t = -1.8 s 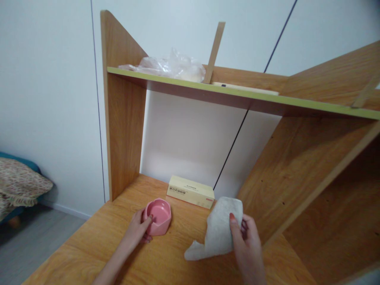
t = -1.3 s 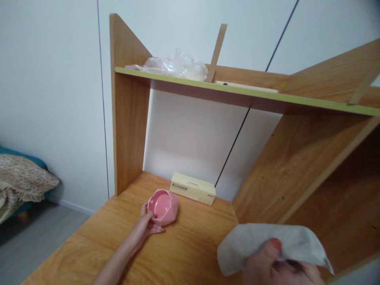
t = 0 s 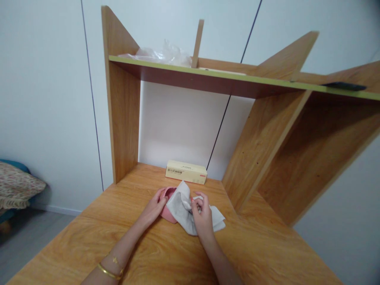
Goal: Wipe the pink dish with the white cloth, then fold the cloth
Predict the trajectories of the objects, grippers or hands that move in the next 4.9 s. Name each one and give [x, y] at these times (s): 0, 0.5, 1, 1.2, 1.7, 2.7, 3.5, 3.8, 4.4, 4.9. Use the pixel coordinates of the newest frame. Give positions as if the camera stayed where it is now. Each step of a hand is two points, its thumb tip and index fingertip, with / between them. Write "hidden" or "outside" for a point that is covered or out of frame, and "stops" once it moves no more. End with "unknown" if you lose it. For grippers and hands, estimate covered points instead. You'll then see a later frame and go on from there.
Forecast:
pink faceted dish: [168, 204] [169, 207] [173, 207] [174, 209] [177, 209] [181, 204] [179, 205] [178, 205] [182, 210] [180, 205]
white cloth: [188, 211] [190, 214] [193, 214] [193, 216] [195, 217] [196, 220] stops
left hand: [167, 196]/[169, 189] [168, 198]/[172, 189] [173, 207]/[178, 190] [174, 209]/[179, 191] [173, 210]/[179, 191] [182, 212]/[176, 188] [182, 210]/[173, 186] [181, 213]/[176, 190] [184, 212]/[180, 188] [183, 211]/[178, 193]
right hand: [194, 201]/[193, 196] [183, 206]/[193, 191] [187, 205]/[191, 195] [190, 201]/[196, 189] [187, 206]/[194, 192] [194, 203]/[200, 192] [194, 206]/[199, 191] [194, 205]/[203, 192] [197, 207]/[202, 189] [196, 203]/[205, 191]

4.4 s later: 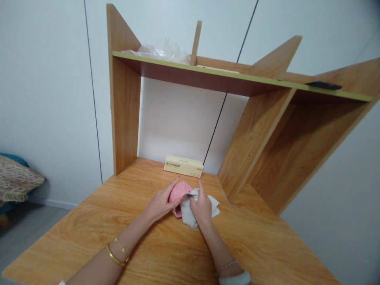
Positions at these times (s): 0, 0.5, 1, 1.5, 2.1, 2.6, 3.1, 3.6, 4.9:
left hand: [181, 198]/[178, 178] [180, 198]/[176, 183] [182, 203]/[178, 186] [180, 201]/[177, 184] [179, 198]/[176, 184] [179, 199]/[178, 187] [184, 203]/[175, 178] [186, 208]/[178, 181] [185, 204]/[177, 180]

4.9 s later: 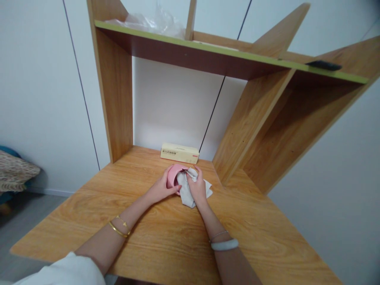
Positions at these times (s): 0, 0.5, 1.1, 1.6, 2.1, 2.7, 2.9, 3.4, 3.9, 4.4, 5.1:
pink faceted dish: [175, 177] [175, 176] [174, 177] [174, 178] [174, 178] [178, 181] [178, 181] [174, 180] [169, 170] [170, 170] [214, 180]
white cloth: [188, 188] [187, 189] [187, 187] [187, 188] [187, 187] [189, 191] [189, 193] [188, 190] [191, 191] [183, 196] [183, 196]
left hand: [180, 187]/[173, 166] [180, 186]/[173, 166] [179, 184]/[172, 165] [179, 184]/[172, 166] [179, 184]/[173, 167] [180, 193]/[179, 168] [179, 191]/[179, 169] [174, 183]/[175, 168] [159, 167]/[159, 162] [159, 168]/[161, 161] [173, 182]/[174, 181]
right hand: [189, 175]/[194, 167] [188, 175]/[193, 167] [188, 174]/[192, 168] [188, 175]/[192, 168] [189, 174]/[199, 164] [189, 177]/[193, 163] [189, 179]/[191, 165] [185, 175]/[191, 164] [190, 178]/[195, 177] [182, 166]/[183, 161] [217, 181]/[219, 180]

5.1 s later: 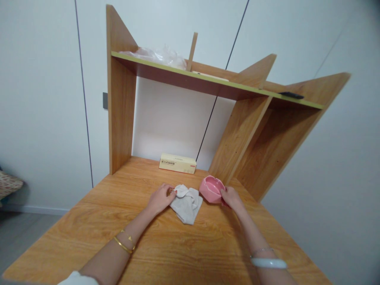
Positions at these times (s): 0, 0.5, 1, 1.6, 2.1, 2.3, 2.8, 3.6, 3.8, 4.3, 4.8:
white cloth: [187, 203] [187, 204] [180, 196] [167, 213] [167, 208] [167, 206] [173, 208] [161, 207] [165, 205] [164, 205] [196, 218]
left hand: [174, 192]/[174, 191] [174, 198]/[174, 191] [160, 186]/[162, 176] [130, 206]/[133, 197] [132, 191]/[138, 186] [137, 184]/[138, 180] [164, 210]/[169, 205] [146, 184]/[149, 182] [147, 183]/[150, 181] [154, 188]/[157, 187] [157, 191]/[161, 191]
right hand: [215, 190]/[217, 189] [221, 190]/[223, 186] [204, 209]/[196, 202] [201, 229]/[197, 230] [199, 208]/[198, 210] [197, 202]/[198, 200] [200, 208]/[200, 206] [160, 197]/[160, 188] [177, 195]/[179, 188] [174, 205]/[182, 189] [206, 218]/[207, 202]

